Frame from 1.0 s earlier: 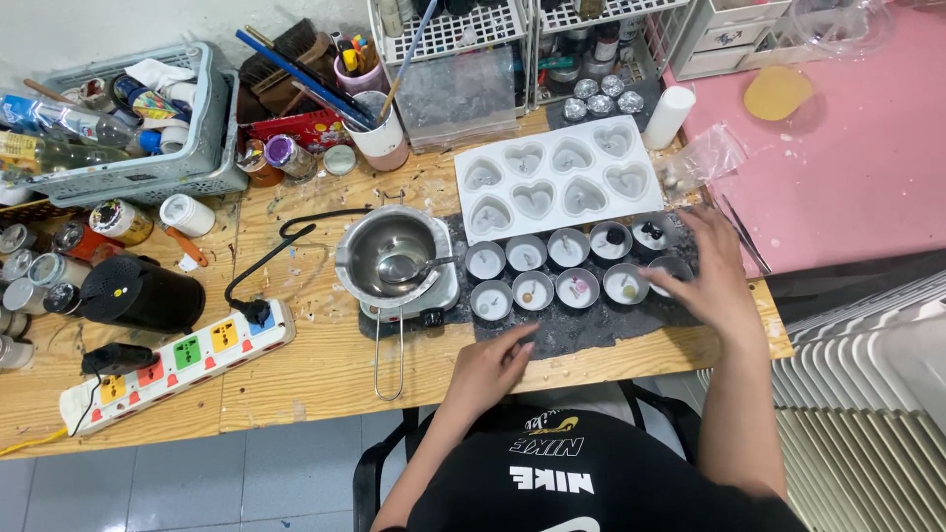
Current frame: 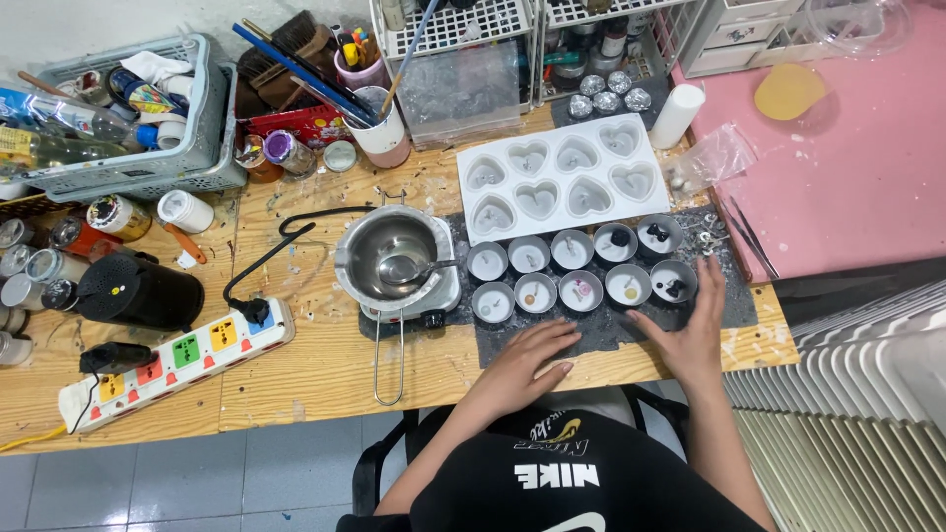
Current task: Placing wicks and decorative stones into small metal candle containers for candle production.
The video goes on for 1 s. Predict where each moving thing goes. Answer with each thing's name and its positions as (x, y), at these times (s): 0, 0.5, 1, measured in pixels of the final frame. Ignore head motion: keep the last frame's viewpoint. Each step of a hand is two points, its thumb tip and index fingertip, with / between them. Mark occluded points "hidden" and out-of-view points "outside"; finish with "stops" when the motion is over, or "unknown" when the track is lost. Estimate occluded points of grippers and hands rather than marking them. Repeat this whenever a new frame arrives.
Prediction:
left hand: (571, 369)/(578, 336) (411, 362)/(458, 367) (392, 349)/(428, 340)
right hand: (629, 317)/(700, 258) (742, 305)/(728, 314) (701, 294)/(681, 306)

